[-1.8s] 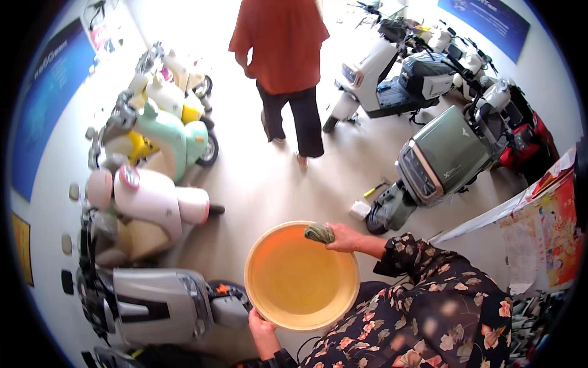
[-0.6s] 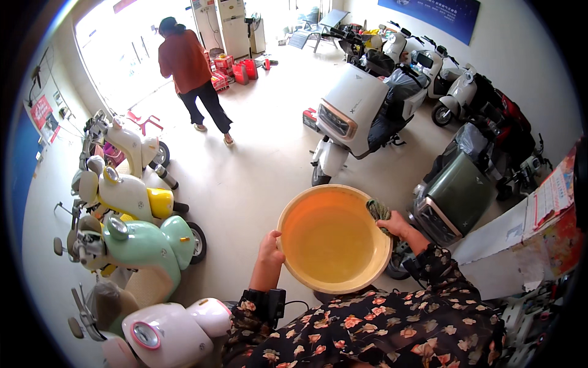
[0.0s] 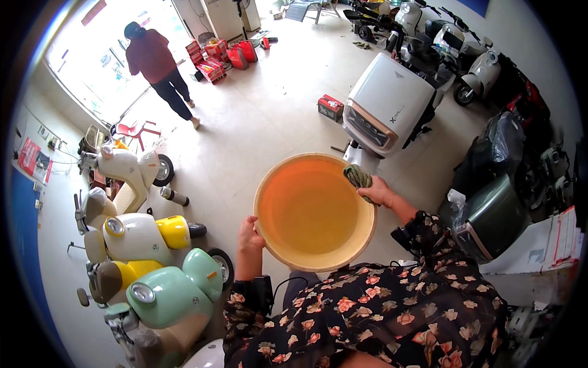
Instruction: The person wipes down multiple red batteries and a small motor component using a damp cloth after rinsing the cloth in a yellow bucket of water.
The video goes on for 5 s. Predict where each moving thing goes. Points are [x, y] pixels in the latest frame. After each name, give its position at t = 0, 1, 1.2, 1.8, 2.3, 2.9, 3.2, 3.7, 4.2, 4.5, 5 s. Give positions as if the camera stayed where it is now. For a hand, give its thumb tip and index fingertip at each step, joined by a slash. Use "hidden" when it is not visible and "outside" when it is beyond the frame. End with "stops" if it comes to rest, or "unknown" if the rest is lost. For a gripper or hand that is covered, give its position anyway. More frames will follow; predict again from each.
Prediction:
yellow plastic basin: [315, 213] [270, 102] [273, 86] [289, 51] [296, 35] [296, 14] [299, 9] [302, 1] outside outside outside
green cleaning cloth: [358, 178] [307, 90] [307, 74] [318, 46] [321, 31] [316, 13] [317, 8] [318, 2] outside outside outside
left hand: [254, 215]/[263, 213] [233, 98]/[239, 101] [237, 87]/[242, 88] [265, 45]/[270, 48] [277, 30]/[280, 34] [279, 12]/[281, 12] [284, 8]/[286, 8] outside outside outside outside
right hand: [358, 189]/[361, 185] [302, 95]/[309, 94] [304, 79]/[310, 79] [313, 49]/[319, 50] [316, 33]/[320, 35] [314, 14]/[316, 15] [314, 8]/[316, 10] [315, 3]/[317, 4] outside outside outside

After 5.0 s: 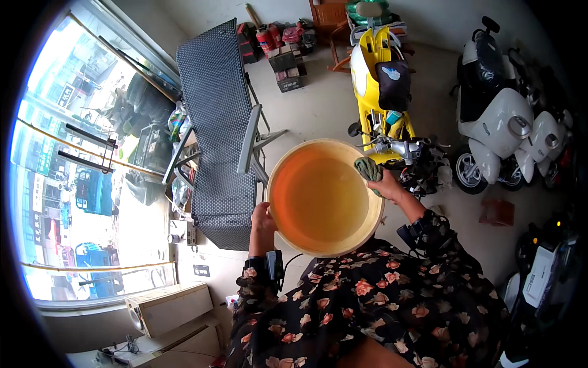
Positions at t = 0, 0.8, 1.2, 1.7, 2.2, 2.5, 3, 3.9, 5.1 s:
yellow plastic basin: [325, 198] [309, 98] [301, 77] [299, 72] [297, 70] [294, 67] [295, 71] [297, 101] [297, 99]
green cleaning cloth: [368, 169] [346, 82] [336, 70] [328, 63] [320, 56] [316, 53] [315, 55] [314, 90] [298, 58]
left hand: [268, 204]/[275, 203] [270, 95]/[277, 95] [269, 73]/[272, 76] [271, 73]/[276, 73] [268, 77]/[273, 76] [265, 78]/[269, 76] [266, 83]/[271, 82] [273, 110]/[275, 109] [283, 83]/[285, 85]
right hand: [368, 184]/[370, 173] [342, 88]/[345, 88] [332, 73]/[337, 73] [325, 66]/[329, 66] [318, 58]/[321, 57] [314, 55]/[317, 54] [314, 57]/[316, 56] [313, 92]/[316, 88] [298, 59]/[299, 60]

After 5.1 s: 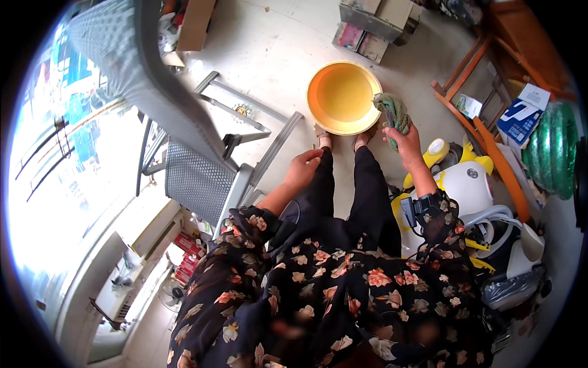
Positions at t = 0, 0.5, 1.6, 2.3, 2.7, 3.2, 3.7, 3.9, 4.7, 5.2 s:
green cleaning cloth: [393, 112] [358, 141] hidden hidden hidden hidden [117, 182] [199, 211] [247, 200] [234, 219]
gray mesh lounge chair: [184, 138] [184, 138] [200, 177] [187, 179] [198, 190] [204, 178] [207, 176] [207, 176] [210, 178] [205, 198]
left hand: [315, 158]/[319, 153] [239, 214]/[244, 207] [233, 242]/[241, 233] [223, 259]/[232, 241] [233, 269]/[233, 249] [232, 256]/[233, 251] [242, 254]/[244, 243] [232, 259]/[236, 246] [232, 244]/[244, 233] [226, 238]/[229, 238]
right hand: [388, 127]/[390, 117] [372, 172]/[359, 115] unknown

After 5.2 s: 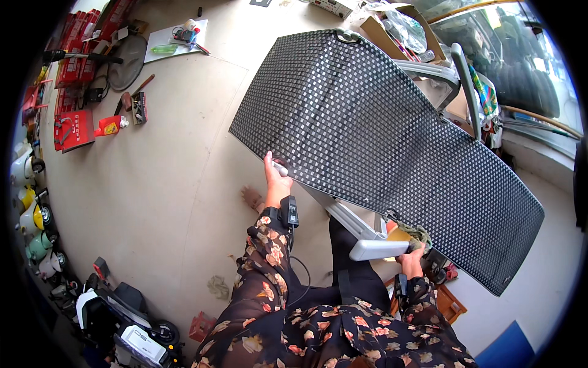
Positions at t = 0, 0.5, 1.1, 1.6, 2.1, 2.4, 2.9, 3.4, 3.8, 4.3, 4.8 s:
green cleaning cloth: [415, 236] [414, 233] [398, 223] [389, 227] [439, 252] [442, 261] [432, 260] [435, 250] [444, 248] [444, 218] [424, 215]
gray mesh lounge chair: [395, 161] [404, 167] [401, 169] [475, 173] stops
left hand: [268, 151]/[272, 159] [266, 161]/[268, 169] [178, 199]/[185, 192] [256, 264]/[256, 258] [325, 271]/[321, 264] [333, 259]/[330, 249] [308, 262]/[306, 254] [308, 267]/[305, 258] [328, 282]/[324, 269] [310, 314]/[306, 307] [332, 308]/[327, 302]
right hand: [420, 237]/[406, 228] [420, 236]/[411, 231] [399, 226]/[387, 221] [386, 243]/[379, 232] [444, 248]/[437, 246] [444, 257]/[439, 259] [437, 262]/[432, 259] [437, 252]/[438, 248] [445, 248]/[445, 245] [446, 226]/[450, 215] [446, 214]/[445, 206]

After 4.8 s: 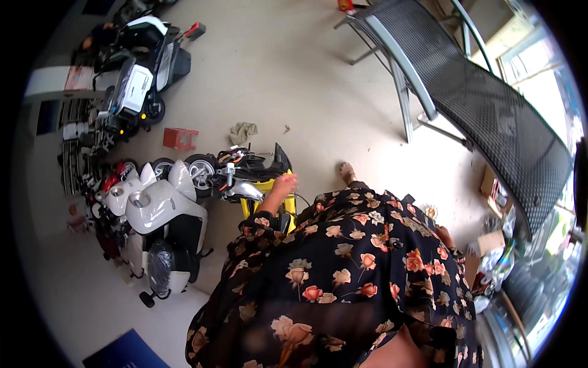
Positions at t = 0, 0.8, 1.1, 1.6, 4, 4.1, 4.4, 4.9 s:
green cleaning cloth: [422, 198] [410, 119] [388, 76] [341, 40] hidden hidden hidden [183, 38]
small red stool: [180, 139] [180, 139] [180, 139] [180, 139] [180, 119] [180, 119] [182, 119] [199, 103]
left hand: [294, 180]/[296, 175] [286, 173]/[286, 168] [266, 152]/[271, 148] [242, 143]/[249, 142] [169, 121]/[176, 121] [167, 122]/[174, 121] [165, 119]/[173, 120] [183, 99]/[194, 99]
right hand: [430, 229]/[431, 229] [416, 125]/[422, 120] [393, 75]/[400, 72] [341, 36]/[350, 34] [208, 10]/[214, 1] [209, 10]/[214, 2] [213, 10]/[218, 4] [179, 40]/[185, 36]

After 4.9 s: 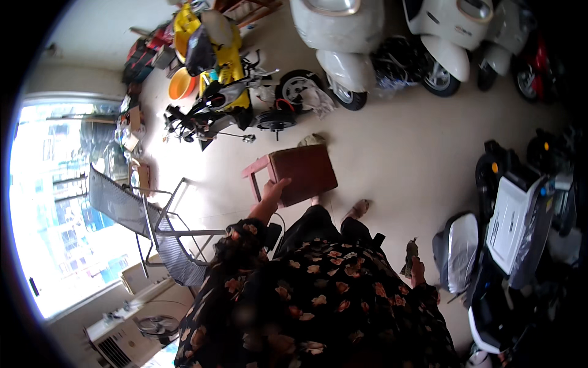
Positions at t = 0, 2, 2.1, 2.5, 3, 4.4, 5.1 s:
green cleaning cloth: [410, 258] hidden hidden hidden hidden [155, 87] [144, 75]
small red stool: [294, 174] [136, 166] [136, 165] [130, 156] [124, 151] [125, 133] [132, 107]
left hand: [289, 178]/[285, 180] [137, 176]/[142, 176] [137, 174]/[142, 175] [133, 162]/[138, 163] [126, 158]/[130, 159] [125, 139]/[130, 140] [133, 111]/[137, 114]
right hand: [412, 256]/[410, 261] [219, 156]/[227, 157] [217, 155]/[224, 156] [190, 140]/[196, 140] [177, 124]/[182, 124] [154, 83]/[158, 83] [143, 71]/[147, 70]

